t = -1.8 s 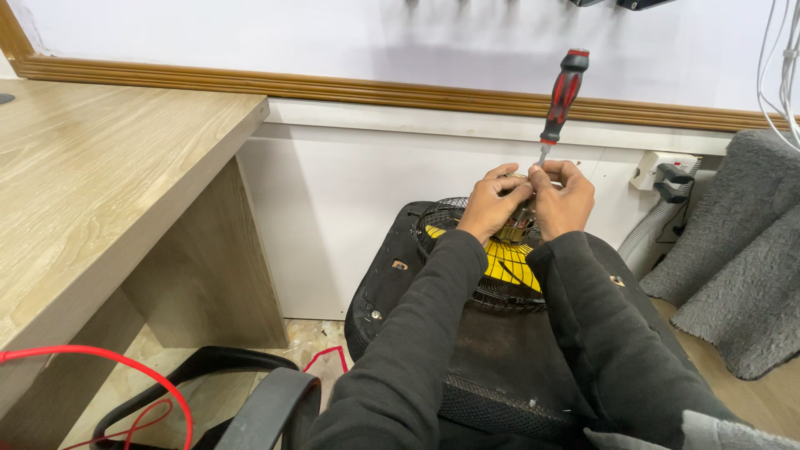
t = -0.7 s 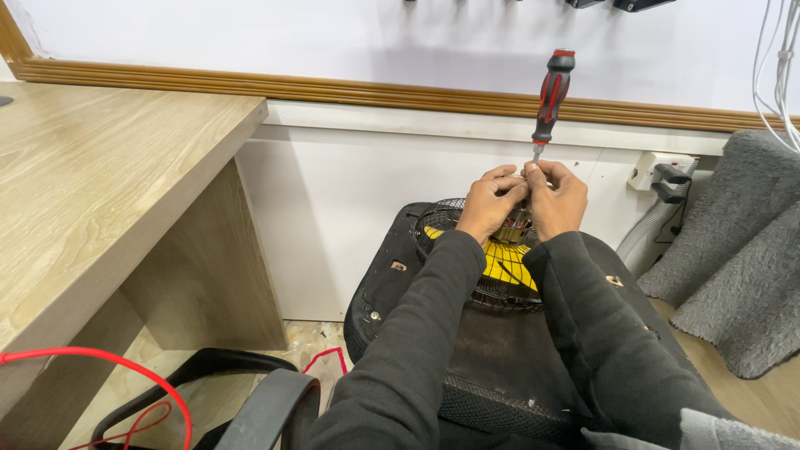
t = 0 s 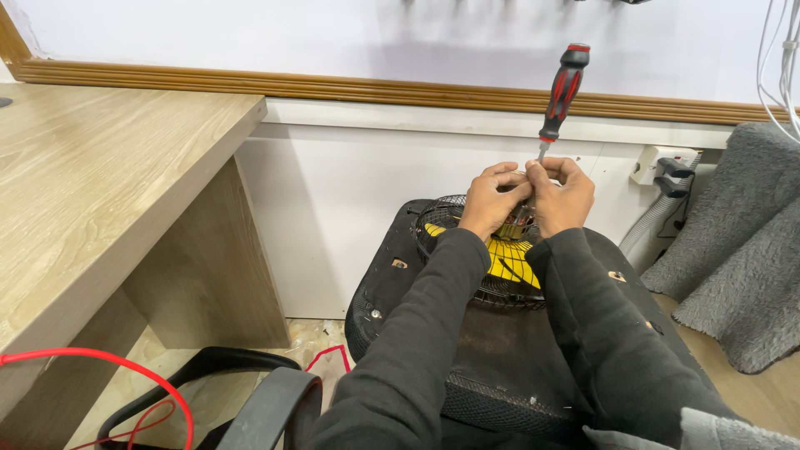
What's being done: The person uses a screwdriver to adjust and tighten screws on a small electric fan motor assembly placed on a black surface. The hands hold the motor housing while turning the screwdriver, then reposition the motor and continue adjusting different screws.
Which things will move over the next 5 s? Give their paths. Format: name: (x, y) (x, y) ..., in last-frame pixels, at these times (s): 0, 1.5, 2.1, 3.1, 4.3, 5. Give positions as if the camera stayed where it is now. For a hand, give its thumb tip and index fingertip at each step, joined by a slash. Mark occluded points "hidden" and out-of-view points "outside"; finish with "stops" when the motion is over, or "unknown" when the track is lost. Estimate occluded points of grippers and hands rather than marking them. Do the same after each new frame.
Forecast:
red and black screwdriver: (554, 120) (555, 121) (551, 119) (555, 119) (571, 108) (575, 175)
left hand: (528, 185)/(529, 179) (530, 182)/(531, 178) (532, 186)/(532, 180) (531, 185)/(527, 180) (511, 171)/(516, 169) (468, 202)/(461, 192)
right hand: (533, 163)/(536, 165) (539, 163)/(536, 160) (535, 163)/(529, 164) (536, 165)/(542, 160) (564, 152)/(555, 153) (574, 205)/(562, 211)

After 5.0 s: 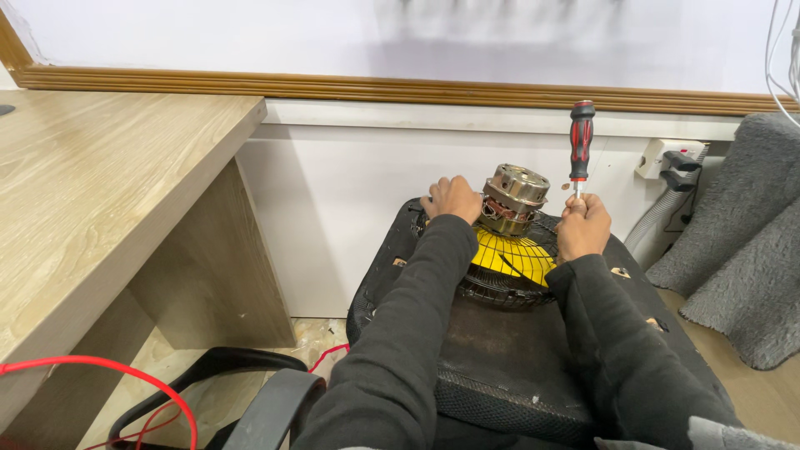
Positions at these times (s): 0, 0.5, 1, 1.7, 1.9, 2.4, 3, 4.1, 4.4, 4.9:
red and black screwdriver: (579, 167) (566, 168) (574, 164) (573, 165) (590, 161) (603, 167) (645, 187) (618, 209) (624, 194) (632, 182)
left hand: (470, 198)/(463, 187) (455, 200)/(451, 199) (473, 172)/(465, 182) (491, 179)/(493, 179) (487, 179)/(487, 177) (496, 171)/(492, 152) (531, 197)/(541, 175) (533, 193)/(539, 187) (537, 189)/(540, 183) (547, 188)/(549, 186)
right hand: (578, 198)/(566, 204) (573, 195)/(560, 205) (579, 189)/(566, 195) (578, 189)/(567, 196) (584, 186)/(574, 194) (581, 187)/(570, 190) (586, 180)/(587, 180) (663, 208)/(663, 209) (656, 191)/(659, 186) (658, 186)/(669, 175)

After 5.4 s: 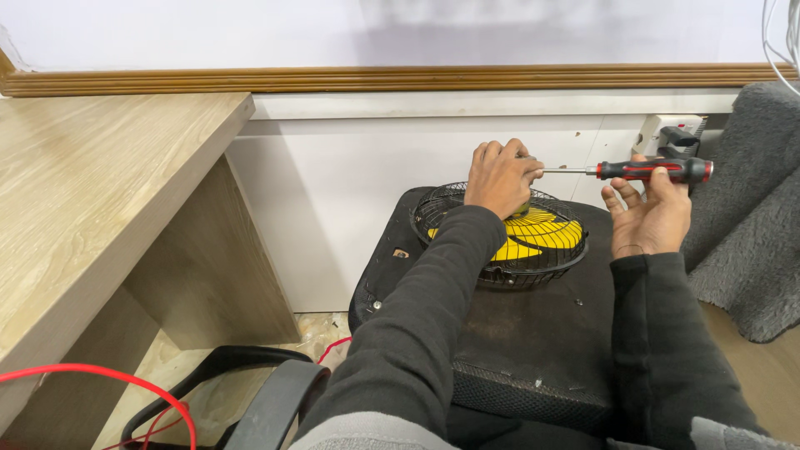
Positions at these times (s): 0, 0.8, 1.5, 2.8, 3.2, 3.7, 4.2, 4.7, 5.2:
red and black screwdriver: (622, 170) (619, 177) (618, 177) (593, 175) (605, 178) (608, 186) (610, 164) (617, 167) (615, 159)
yellow-bladed fan with motor and wire guard: (504, 225) (502, 225) (503, 224) (486, 223) (496, 228) stops
left hand: (538, 173)/(540, 172) (537, 172)/(534, 172) (539, 172)/(538, 171) (506, 156)/(506, 147) (511, 185)/(489, 149) (523, 186)/(482, 156) (525, 171)/(495, 158) (540, 173)/(535, 173) (538, 169)/(536, 168)
right hand: (662, 171)/(658, 165) (666, 165)/(656, 172) (662, 167)/(657, 172) (623, 162)/(618, 168) (628, 164)/(627, 169) (638, 175)/(620, 180) (617, 156)/(610, 161) (594, 164)/(595, 158) (575, 155)/(571, 152)

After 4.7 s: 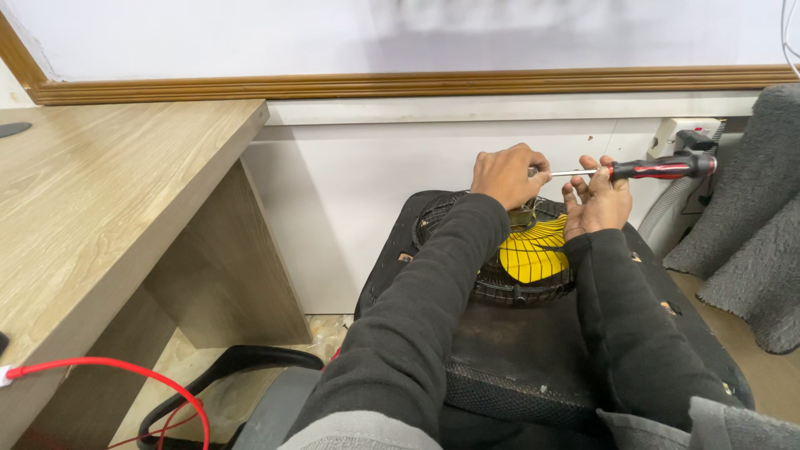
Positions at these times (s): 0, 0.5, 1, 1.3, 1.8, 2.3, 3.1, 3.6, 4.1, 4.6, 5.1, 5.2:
right hand: (605, 167)/(606, 161) (585, 158)/(581, 155) (583, 156)/(580, 170) (583, 162)/(575, 163) (581, 163)/(573, 168) (580, 160)/(575, 168) (577, 162)/(573, 168) (580, 160)/(569, 166) (583, 162)/(573, 164) (583, 157)/(576, 168) (588, 163)/(572, 164) (586, 164)/(574, 163)

